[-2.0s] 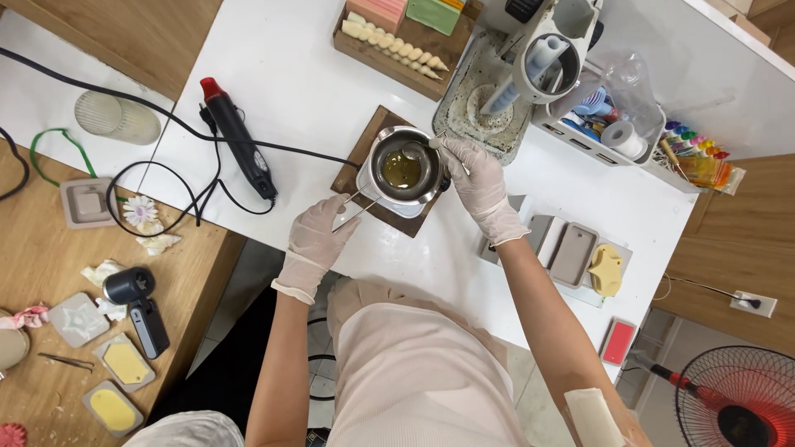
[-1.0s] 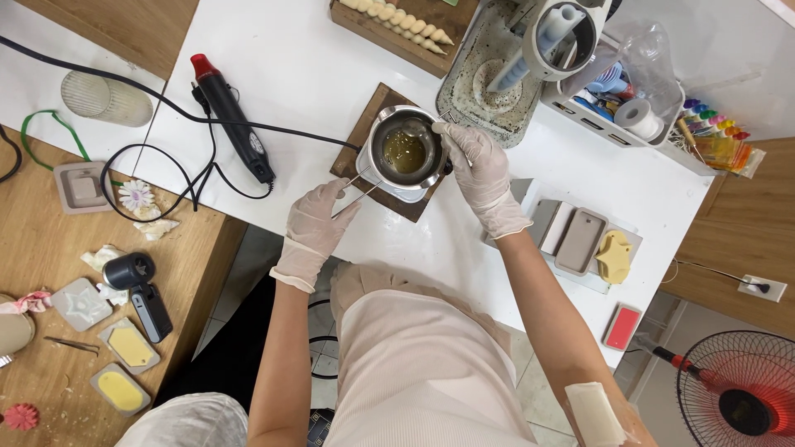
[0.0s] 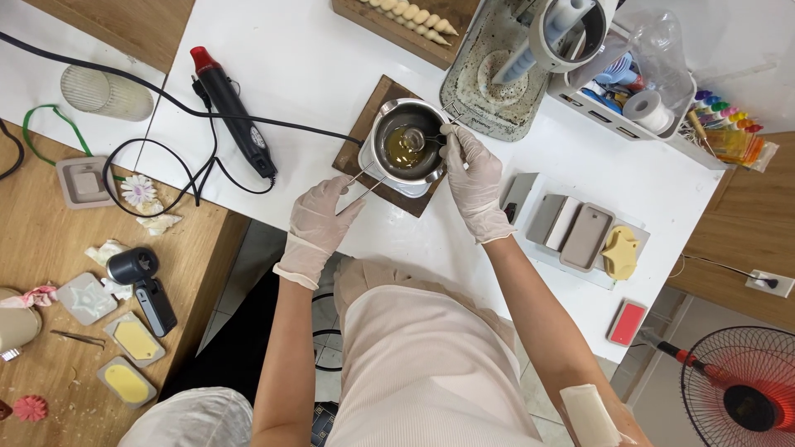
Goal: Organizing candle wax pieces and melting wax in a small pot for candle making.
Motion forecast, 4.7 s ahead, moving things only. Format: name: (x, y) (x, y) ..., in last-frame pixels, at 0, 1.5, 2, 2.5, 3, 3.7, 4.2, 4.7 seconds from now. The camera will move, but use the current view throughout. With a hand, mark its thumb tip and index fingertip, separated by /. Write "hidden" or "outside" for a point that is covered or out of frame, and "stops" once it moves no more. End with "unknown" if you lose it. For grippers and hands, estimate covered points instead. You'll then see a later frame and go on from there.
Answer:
small metal spoon: (427, 138) (392, 153) (396, 159) (389, 165) (397, 160) (418, 150) (439, 143) (479, 148)
crumpled wax-stained tissue: (157, 220) (157, 220) (157, 220) (157, 220) (157, 220) (169, 218) (230, 230) (459, 146)
left hand: (362, 203)/(348, 180) (363, 205)/(348, 182) (364, 202)/(350, 180) (361, 202)/(345, 181) (193, 204)/(172, 216) (187, 217)/(170, 233) (227, 220)/(232, 230) (415, 144)/(422, 129)
right hand: (449, 140)/(447, 127) (404, 167)/(396, 152) (411, 179)/(403, 164) (410, 188)/(396, 172) (417, 178)/(410, 165) (460, 148)/(448, 141) (494, 151)/(482, 139) (517, 188)/(517, 181)

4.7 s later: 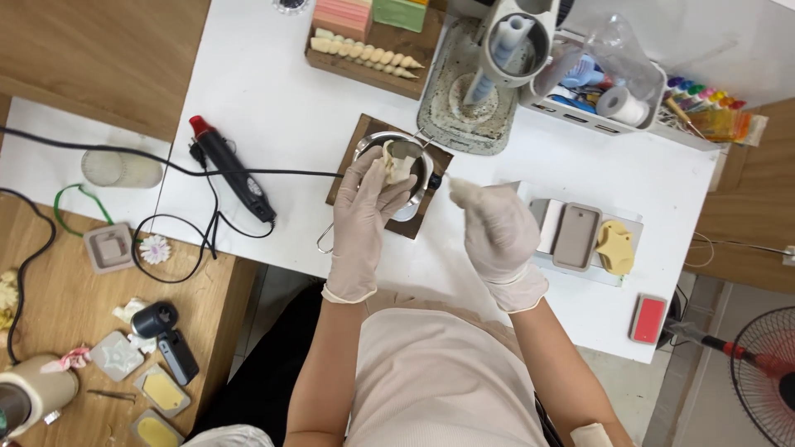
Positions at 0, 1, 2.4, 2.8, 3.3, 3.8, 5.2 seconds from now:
small metal spoon: (425, 161) (438, 148) (441, 151) (434, 155) (422, 154) (423, 129) (389, 142)
crumpled wax-stained tissue: (397, 163) (398, 148) (408, 141) (400, 135) (393, 141) (320, 141) (284, 168)
left hand: (376, 166)/(384, 153) (382, 153)/(389, 142) (414, 179)/(396, 129) (409, 163)/(396, 129) (396, 158)/(392, 140) (331, 157)/(324, 141) (301, 182)/(303, 170)
right hand: (469, 193)/(461, 187) (473, 202)/(461, 192) (480, 208)/(473, 201) (471, 214)/(478, 206) (466, 198)/(466, 185) (449, 149)/(448, 132) (412, 160)/(396, 143)

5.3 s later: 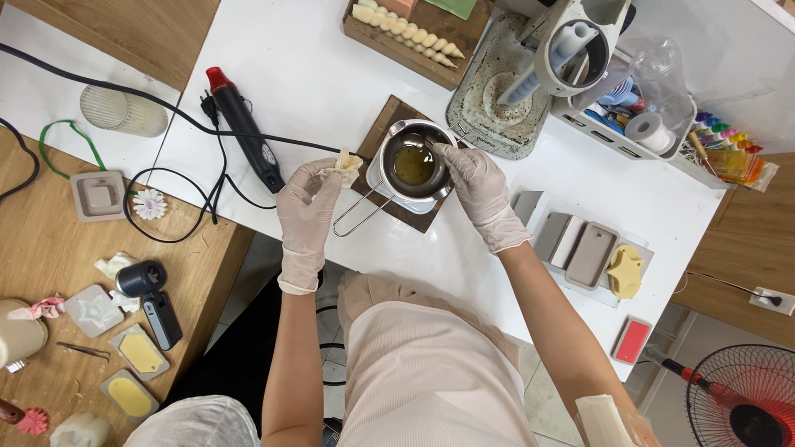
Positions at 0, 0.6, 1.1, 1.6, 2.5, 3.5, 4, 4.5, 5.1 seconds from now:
small metal spoon: (429, 144) (425, 156) (427, 165) (429, 172) (430, 198) (426, 195) (450, 174) (459, 184) (464, 200)
crumpled wax-stained tissue: (344, 166) (350, 170) (355, 174) (365, 203) (358, 205) (359, 174) (386, 170) (422, 184) (428, 181)
left hand: (339, 177)/(340, 164) (344, 181)/(345, 166) (350, 184)/(352, 171) (358, 213)/(357, 200) (355, 222)/(350, 204) (352, 186)/(354, 171) (382, 183)/(377, 155) (419, 198)/(417, 163) (419, 194)/(420, 160)
right hand: (447, 162)/(438, 146) (451, 163)/(447, 149) (451, 163)/(444, 156) (445, 179)/(444, 164) (443, 220)/(439, 205) (454, 206)/(450, 194) (500, 195)/(492, 182) (491, 227)/(487, 213) (487, 246)/(493, 242)

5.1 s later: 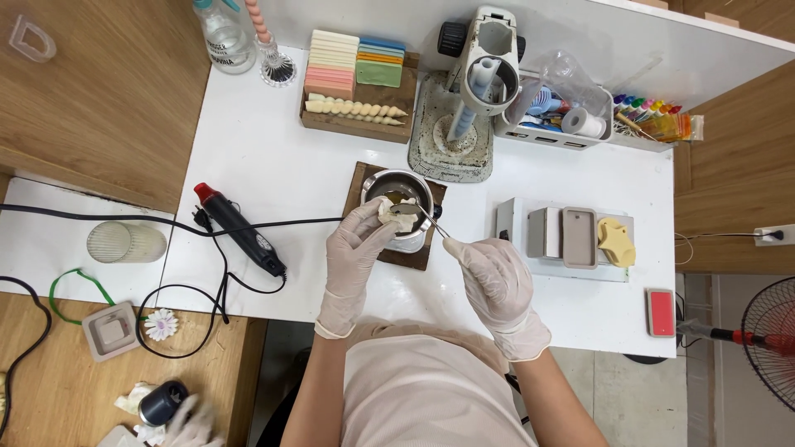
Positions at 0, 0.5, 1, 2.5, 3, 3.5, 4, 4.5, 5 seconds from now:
small metal spoon: (426, 216) (412, 223) (418, 194) (404, 202) (394, 208) (400, 194) (403, 184) (390, 204) (395, 198)
crumpled wax-stained tissue: (396, 215) (399, 220) (325, 219) (314, 227) stops
left hand: (392, 227)/(384, 200) (393, 220)/(388, 208) (317, 224)/(311, 213) (308, 230)/(300, 217) stops
right hand: (460, 249)/(458, 241) (442, 258)/(430, 242) (441, 209)/(435, 193) (427, 197)/(424, 189) (415, 202)/(410, 196) (421, 189)/(416, 182) (423, 195)/(417, 179) (406, 206)/(401, 198) (410, 197)/(407, 189)

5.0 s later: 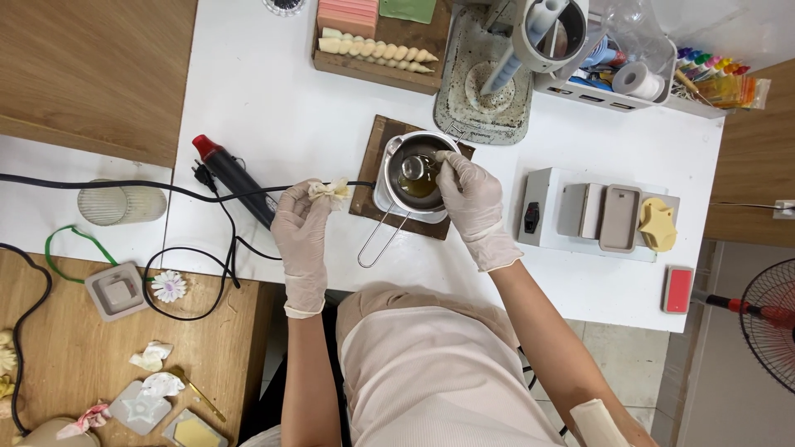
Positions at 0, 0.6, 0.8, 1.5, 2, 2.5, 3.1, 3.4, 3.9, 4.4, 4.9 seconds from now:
small metal spoon: (427, 165) (450, 148) (446, 162) (450, 160) (427, 159) (417, 175) (421, 176) (418, 173) (425, 171) stops
crumpled wax-stained tissue: (328, 191) (304, 205) (307, 213) (333, 228) (210, 309) (172, 331) stops
square taupe silicone mold: (118, 291) (118, 291) (118, 291) (118, 291) (118, 291) (118, 291) (90, 306) (140, 376) (460, 240) (522, 180) (502, 164)
left hand: (327, 199)/(317, 182) (304, 212)/(296, 200) (303, 216)/(300, 210) (324, 239)/(325, 232) (213, 319)/(214, 319) (128, 292)/(132, 301) (70, 309)/(61, 309) (155, 362)/(133, 380) (374, 208)/(378, 181) (448, 140)/(494, 144) (446, 126)/(480, 120)
right hand: (445, 165)/(442, 154) (488, 148)/(479, 139) (492, 157)/(480, 151) (489, 161)/(478, 154) (462, 158)/(454, 156) (451, 176)/(443, 169) (453, 183)/(445, 173) (461, 181)/(454, 169) (512, 204)/(500, 182) (509, 187)/(504, 163) (507, 171)/(504, 150)

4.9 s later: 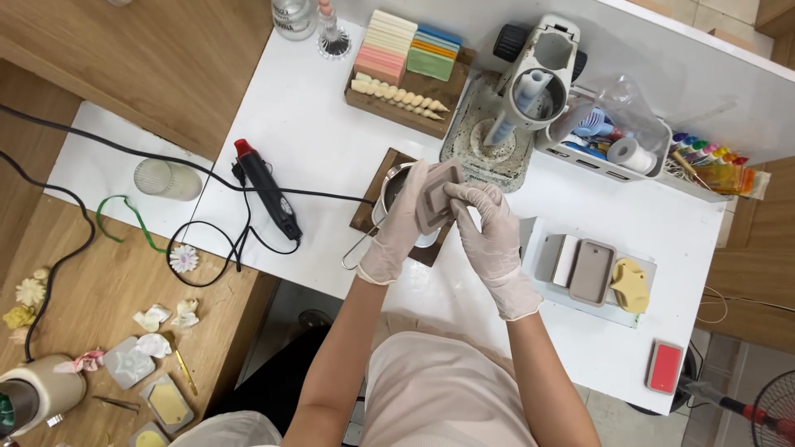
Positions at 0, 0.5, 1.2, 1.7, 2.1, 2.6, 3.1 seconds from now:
square taupe silicone mold: (439, 195) (436, 193) (429, 192) (429, 192) (421, 194) (445, 219) (470, 225)
left hand: (413, 165)/(447, 166) (422, 161)/(448, 163) (415, 160)/(438, 161) (413, 162)/(435, 165) (384, 176)/(414, 165) (192, 297)/(175, 300) (190, 358)/(159, 369)
right hand: (454, 206)/(451, 188) (449, 205)/(446, 190) (441, 206)/(441, 195) (435, 208)/(439, 195) (467, 190)/(468, 172) (469, 204)/(455, 199) (499, 216)/(478, 208)

